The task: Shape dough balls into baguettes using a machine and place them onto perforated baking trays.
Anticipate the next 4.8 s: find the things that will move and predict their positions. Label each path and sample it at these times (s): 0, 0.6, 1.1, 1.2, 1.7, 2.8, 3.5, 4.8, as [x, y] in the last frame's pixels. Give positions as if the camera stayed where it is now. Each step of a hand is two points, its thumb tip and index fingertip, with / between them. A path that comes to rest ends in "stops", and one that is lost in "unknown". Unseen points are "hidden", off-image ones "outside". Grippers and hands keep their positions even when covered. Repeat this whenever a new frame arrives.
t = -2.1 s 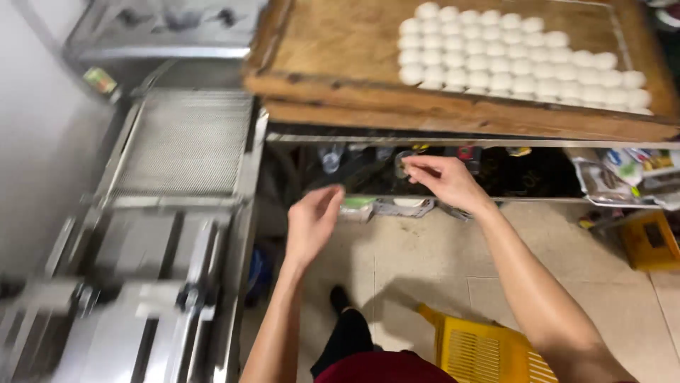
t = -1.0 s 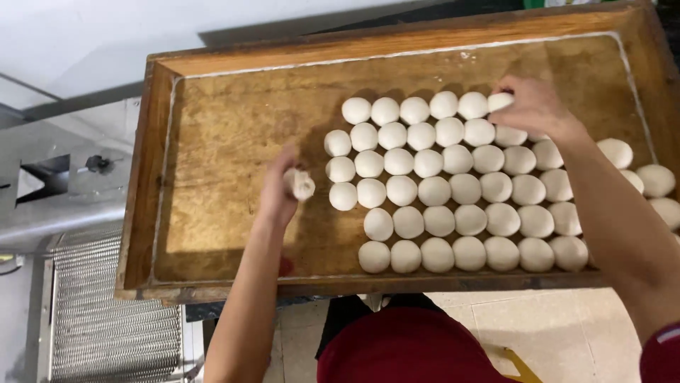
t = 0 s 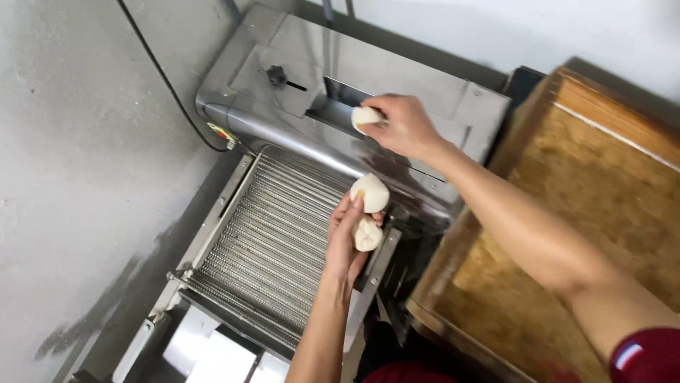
white dough ball: [368, 234] [358, 171] [352, 113] [337, 102] hidden hidden hidden hidden
white dough ball: [370, 193] [344, 107] hidden hidden hidden hidden hidden hidden
white dough ball: hidden hidden hidden hidden hidden outside [372, 216] [339, 108]
white dough ball: hidden hidden hidden hidden hidden outside [378, 120] hidden
white dough ball: hidden hidden hidden hidden hidden outside [375, 181] hidden
left hand: [360, 197]/[368, 181] [316, 153]/[344, 140] [310, 141]/[336, 125] [317, 154]/[343, 138] [627, 196]/[612, 176] outside [364, 180]/[375, 167] [299, 164]/[323, 143]
right hand: [362, 127]/[363, 107] [342, 111]/[340, 101] [352, 127]/[348, 105] [336, 114]/[339, 101] [652, 157]/[644, 149] outside [373, 125]/[376, 100] [337, 116]/[338, 99]

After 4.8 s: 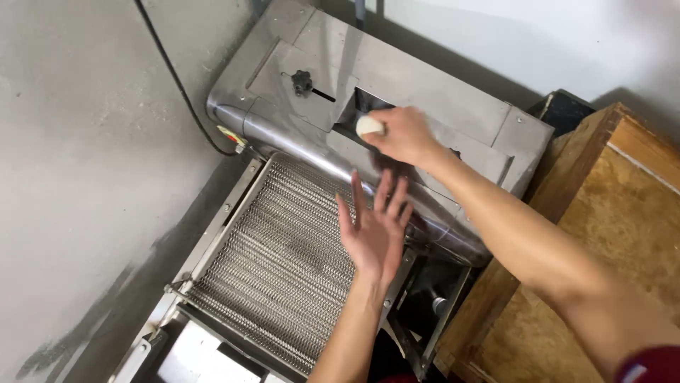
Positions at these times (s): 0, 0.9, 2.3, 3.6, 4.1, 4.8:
left hand: [333, 200]/[355, 169] outside outside outside outside outside
right hand: [369, 137]/[372, 118] outside outside outside outside outside

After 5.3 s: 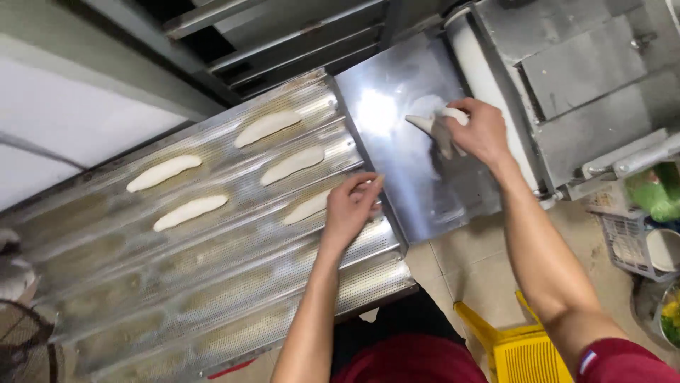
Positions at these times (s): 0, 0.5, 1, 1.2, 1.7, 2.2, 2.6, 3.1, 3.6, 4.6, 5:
elongated dough roll: [455, 116] [231, 255] [210, 246] stops
elongated dough roll: [454, 124] [454, 124] [454, 124] [465, 120] [471, 126] [326, 249] stops
elongated dough roll: [449, 128] [449, 128] [449, 128] [449, 128] [449, 128] [449, 128] [457, 128] [460, 159] [348, 281] [337, 284] [337, 284]
elongated dough roll: [433, 130] [433, 130] [433, 130] [433, 130] [433, 130] [433, 130] [433, 130] [433, 130] [433, 130] [323, 156] [79, 222]
left hand: [378, 182]/[378, 177] [222, 248]/[231, 239] [179, 258]/[162, 250] [231, 235]/[213, 222] [400, 189]/[391, 168] [316, 247]/[318, 243] [313, 250]/[294, 255] [414, 216]/[399, 195] [331, 288]/[327, 282] [286, 177]/[288, 157] [66, 215]/[81, 211]
right hand: [446, 120]/[452, 107] [252, 262]/[237, 249] [374, 160]/[376, 150] [472, 123]/[482, 124] [466, 135]/[479, 109] [349, 254]/[343, 235] [459, 145]/[468, 127] [481, 165]/[462, 155] [382, 293]/[369, 280] [342, 170]/[331, 147] [85, 232]/[77, 208]

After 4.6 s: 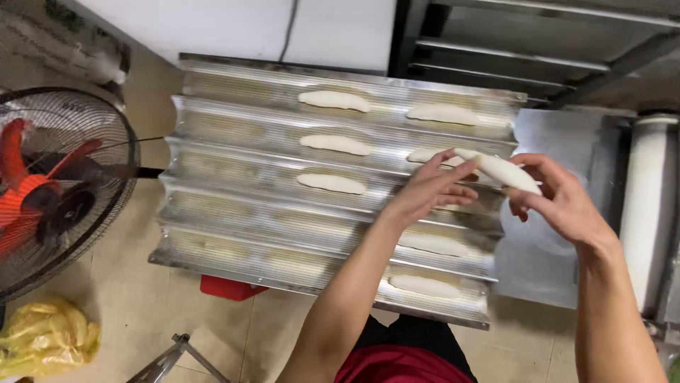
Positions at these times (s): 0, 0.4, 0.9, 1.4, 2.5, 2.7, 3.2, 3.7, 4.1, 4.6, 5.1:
elongated dough roll: [499, 170] [253, 102] [223, 90] [223, 90] hidden hidden hidden hidden hidden hidden hidden
left hand: [463, 168]/[458, 152] [244, 91]/[249, 94] [181, 74]/[181, 75] [617, 360]/[614, 362] outside outside outside outside outside outside outside
right hand: [512, 192]/[509, 167] [258, 112]/[262, 90] [296, 107]/[300, 95] outside outside outside outside outside outside outside outside

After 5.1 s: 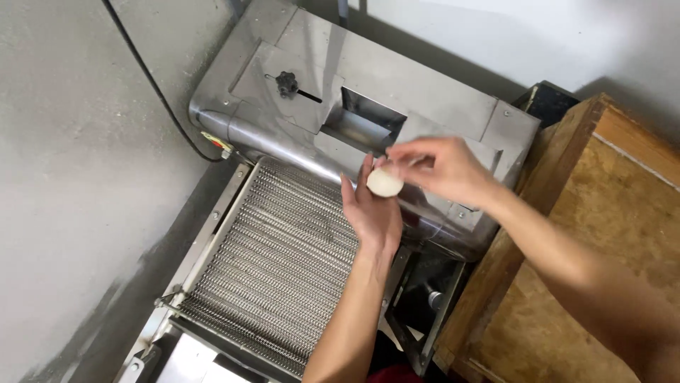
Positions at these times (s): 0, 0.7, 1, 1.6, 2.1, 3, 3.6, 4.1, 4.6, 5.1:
white dough ball: outside outside outside outside [612, 310] [373, 231] [379, 192] [357, 132] hidden hidden
white dough ball: outside outside outside outside outside [369, 191] hidden hidden hidden hidden
left hand: [341, 176]/[375, 152] [616, 258]/[607, 228] outside outside outside [346, 192]/[373, 186] [329, 190]/[368, 163] [327, 235]/[351, 200] outside outside
right hand: [393, 164]/[387, 146] [668, 167]/[655, 156] outside outside outside [374, 142]/[372, 134] [385, 146]/[379, 131] [369, 130]/[363, 117] [503, 285]/[491, 266] outside

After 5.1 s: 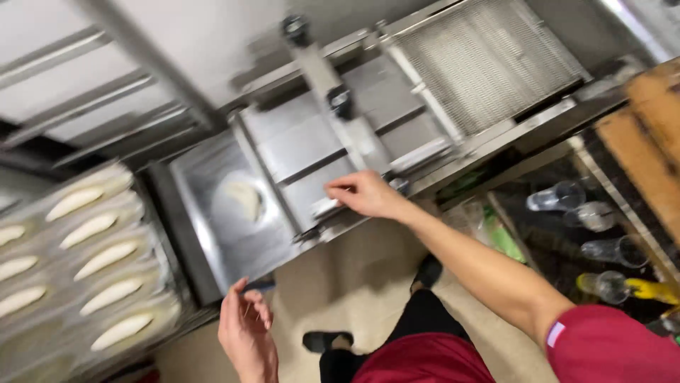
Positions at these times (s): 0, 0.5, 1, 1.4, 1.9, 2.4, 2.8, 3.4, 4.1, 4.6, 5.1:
elongated dough roll: [246, 198] [237, 193] [106, 224] outside outside stops
elongated dough roll: hidden hidden hidden hidden hidden [269, 190] [154, 202] outside outside stops
elongated dough roll: hidden hidden hidden hidden hidden hidden hidden hidden [223, 197] [167, 206] outside
left hand: [228, 291]/[242, 279] [95, 362]/[116, 344] [64, 264]/[92, 252] outside outside [62, 270]/[73, 262] [100, 244]/[117, 233] outside outside [99, 257]/[107, 238] outside/[5, 336]
right hand: [333, 189]/[327, 183] [251, 196]/[260, 183] [128, 227]/[129, 214] outside outside [271, 192]/[283, 195] [149, 209]/[147, 192] outside [229, 204]/[233, 190] [169, 210]/[174, 208] [2, 343]/[8, 327]

